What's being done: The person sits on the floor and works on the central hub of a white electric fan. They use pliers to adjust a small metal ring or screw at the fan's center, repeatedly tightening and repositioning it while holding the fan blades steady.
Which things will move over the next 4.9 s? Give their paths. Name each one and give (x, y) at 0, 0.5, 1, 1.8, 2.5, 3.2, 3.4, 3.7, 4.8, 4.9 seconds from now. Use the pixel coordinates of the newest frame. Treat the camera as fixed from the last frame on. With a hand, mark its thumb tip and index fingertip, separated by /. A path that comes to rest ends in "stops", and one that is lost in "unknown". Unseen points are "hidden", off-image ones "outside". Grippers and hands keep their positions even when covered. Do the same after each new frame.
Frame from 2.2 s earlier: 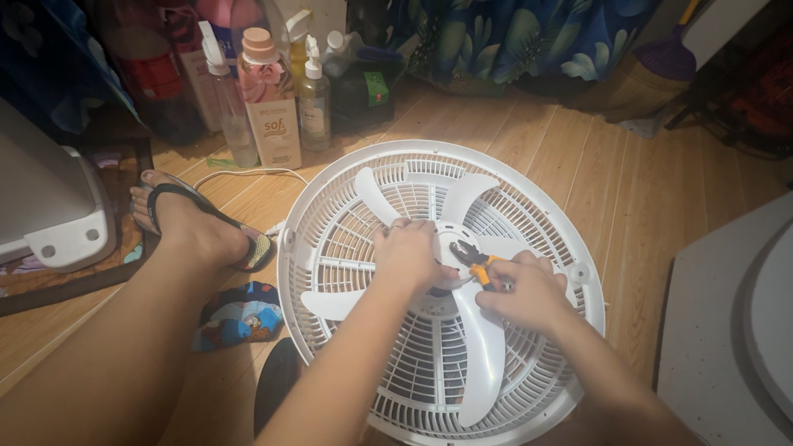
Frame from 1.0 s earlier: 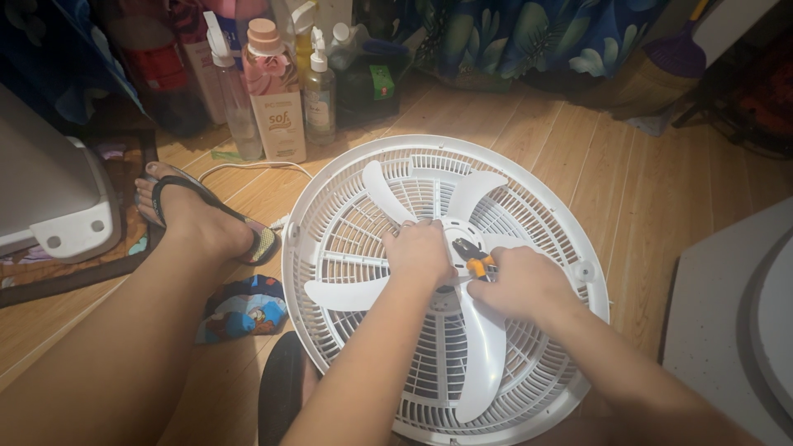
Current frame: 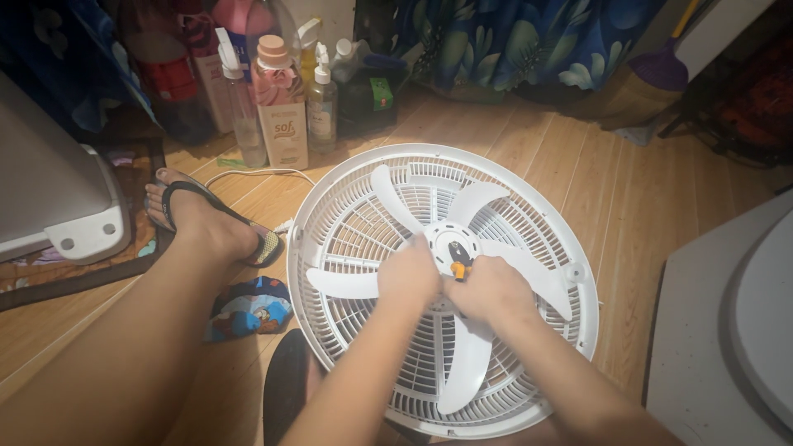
orange and black pliers: (461, 265) (465, 267) (512, 290) (498, 262) (485, 244) (475, 233) (474, 234) (487, 223) (489, 243) (489, 245)
left hand: (427, 266)/(419, 246) (430, 241)/(437, 224) (444, 245)/(448, 239) (452, 249)/(455, 241) (445, 249)/(447, 217) (444, 248)/(443, 205) (443, 248)/(441, 205) (460, 249)/(437, 206) (452, 254)/(438, 207) (452, 254)/(439, 206)
right hand: (445, 285)/(473, 294) (460, 293)/(482, 290) (517, 311)/(512, 316) (499, 294)/(512, 288) (496, 269)/(498, 254) (494, 251)/(494, 238) (489, 251)/(493, 236) (507, 239)/(500, 224) (505, 275)/(522, 265) (505, 277)/(520, 268)

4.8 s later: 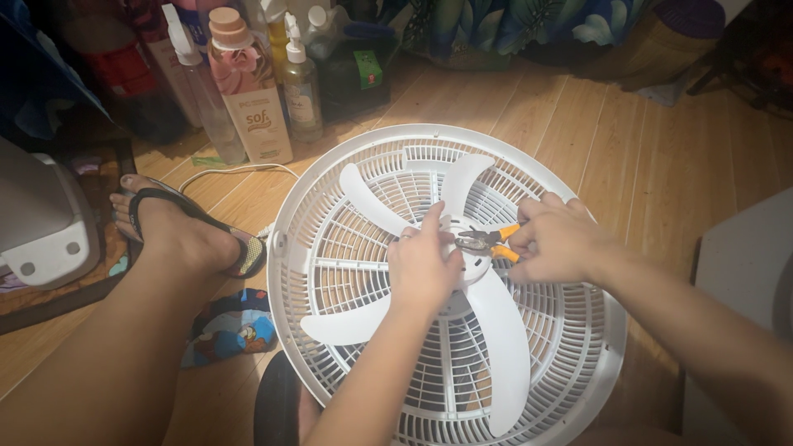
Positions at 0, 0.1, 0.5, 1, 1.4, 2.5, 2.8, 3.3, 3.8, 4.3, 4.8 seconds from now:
orange and black pliers: (499, 244) (500, 246) (501, 249) (493, 262) (490, 263) (507, 261) (516, 256) (494, 255) (497, 252) (493, 252) (479, 260)
left hand: (456, 258)/(438, 203) (457, 258)/(439, 202) (454, 238)/(436, 205) (460, 237)/(435, 233) (457, 239)/(432, 217) (460, 235)/(440, 203) (458, 235)/(461, 205) (444, 227)/(447, 197) (452, 241)/(450, 202) (453, 244)/(455, 201) (417, 272)/(419, 227)
right hand: (520, 282)/(539, 269) (519, 283)/(536, 271) (515, 286)/(530, 273) (488, 292)/(513, 290) (491, 293)/(508, 289) (508, 285)/(523, 281) (512, 279)/(528, 276) (494, 283)/(509, 279) (498, 283)/(511, 276) (492, 274)/(510, 249) (476, 273)/(497, 274)

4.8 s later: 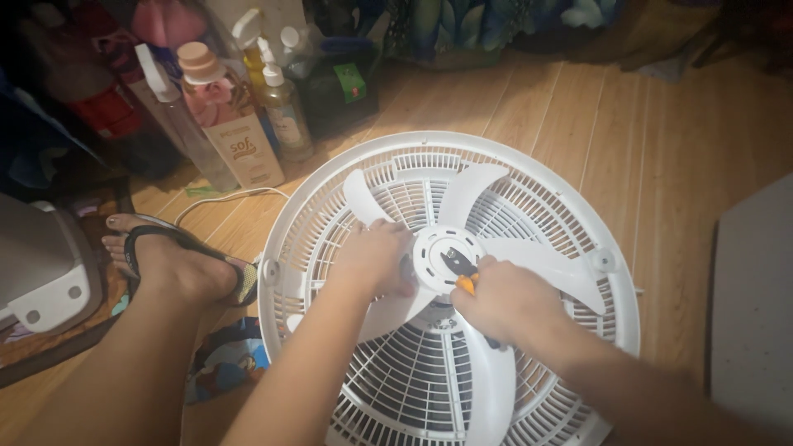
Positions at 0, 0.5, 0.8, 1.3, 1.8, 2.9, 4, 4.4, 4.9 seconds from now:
orange and black pliers: (467, 276) (472, 280) (478, 281) (520, 277) (496, 277) (480, 273) (473, 275) (474, 278) (467, 276)
left hand: (407, 292)/(406, 245) (424, 293)/(422, 247) (454, 262)/(453, 257) (452, 259)/(452, 244) (451, 265)/(453, 220) (440, 251)/(432, 219) (448, 255)/(417, 221) (441, 249)/(428, 217) (444, 250)/(426, 222)
right hand: (463, 292)/(488, 288) (463, 308)/(496, 286) (481, 311)/(501, 277) (512, 302)/(529, 297) (498, 312)/(508, 297) (482, 306)/(494, 293) (468, 298)/(494, 277) (474, 301)/(498, 278) (462, 293)/(492, 285)

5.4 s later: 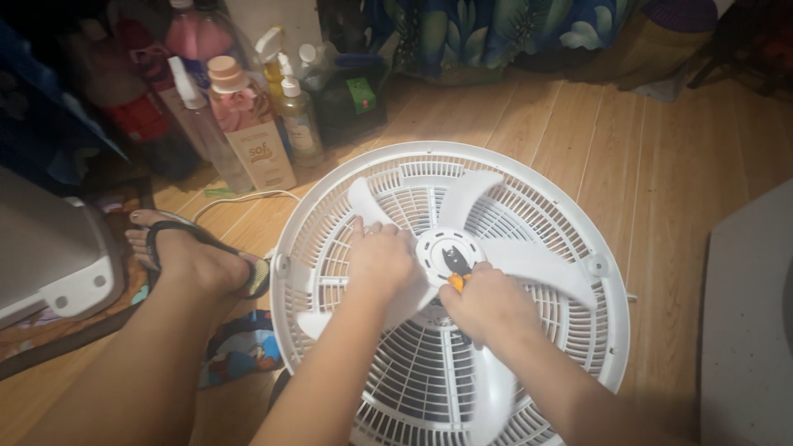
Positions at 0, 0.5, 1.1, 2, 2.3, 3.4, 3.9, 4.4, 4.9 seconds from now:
orange and black pliers: (458, 274) (460, 279) (458, 278) (491, 274) (485, 267) (470, 266) (467, 273) (502, 252) (519, 289)
left hand: (409, 253)/(402, 241) (426, 313)/(404, 297) (442, 270)/(443, 266) (438, 258)/(442, 245) (449, 264)/(439, 223) (422, 254)/(419, 220) (421, 251)/(419, 220) (428, 254)/(423, 220) (416, 254)/(424, 216)
right hand: (450, 285)/(480, 291) (451, 294)/(481, 292) (446, 291)/(481, 290) (490, 302)/(501, 287) (482, 290)/(502, 284) (469, 281)/(479, 256) (466, 282)/(472, 260) (501, 270)/(510, 265) (531, 279)/(510, 286)

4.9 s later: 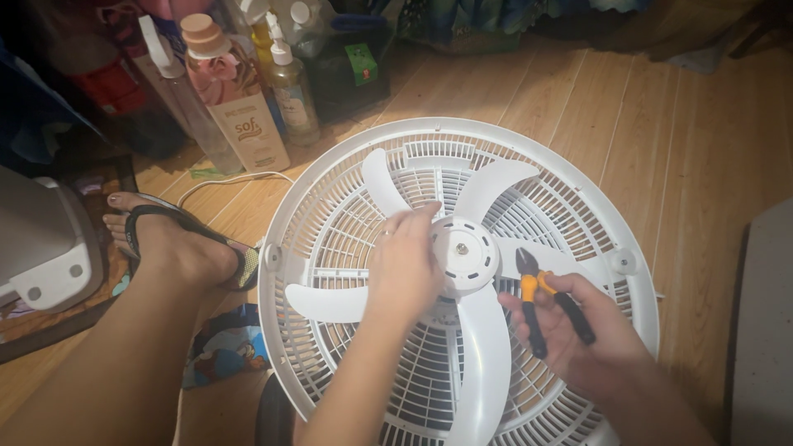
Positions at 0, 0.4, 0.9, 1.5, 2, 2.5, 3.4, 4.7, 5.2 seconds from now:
orange and black pliers: (539, 290) (538, 273) (510, 278) (515, 279) (505, 268) (497, 268) (481, 276) (515, 308) (588, 266)
left hand: (425, 246)/(434, 204) (429, 241)/(435, 208) (427, 257)/(440, 245) (459, 257)/(457, 245) (457, 244)/(453, 241) (452, 239)/(448, 243) (460, 245)/(452, 252) (437, 243)/(448, 228) (442, 241)/(439, 234)
right hand: (553, 279)/(528, 285) (534, 294)/(534, 291) (506, 301)/(520, 286) (501, 321)/(520, 309) (497, 307)/(511, 295) (497, 301)/(526, 274) (477, 287)/(510, 296) (488, 332)/(520, 322) (573, 285)/(585, 265)

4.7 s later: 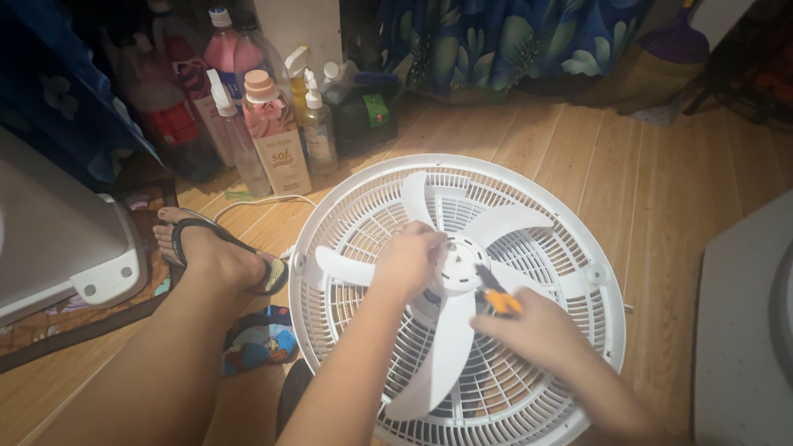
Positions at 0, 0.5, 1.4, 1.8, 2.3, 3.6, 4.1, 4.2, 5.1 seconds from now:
orange and black pliers: (499, 297) (559, 273) hidden hidden hidden hidden (534, 287) stops
white five-blade fan rotor: (457, 264) (449, 259) (450, 257) (446, 260) (444, 260) (452, 257) (447, 257) stops
left hand: (436, 252)/(445, 240) (440, 252)/(437, 246) (430, 255)/(415, 218) (410, 264)/(403, 244) (438, 321)/(411, 279) (479, 284)/(433, 225) (478, 284)/(424, 225) (477, 278)/(423, 222) (480, 276)/(426, 220)
right hand: (480, 322)/(507, 318) (552, 291)/(562, 275) (457, 261)/(447, 249) (459, 258)/(449, 254) (446, 253)/(468, 257) (465, 259)/(463, 250) (463, 256)/(454, 251) (462, 259)/(454, 252) (463, 264)/(451, 249)

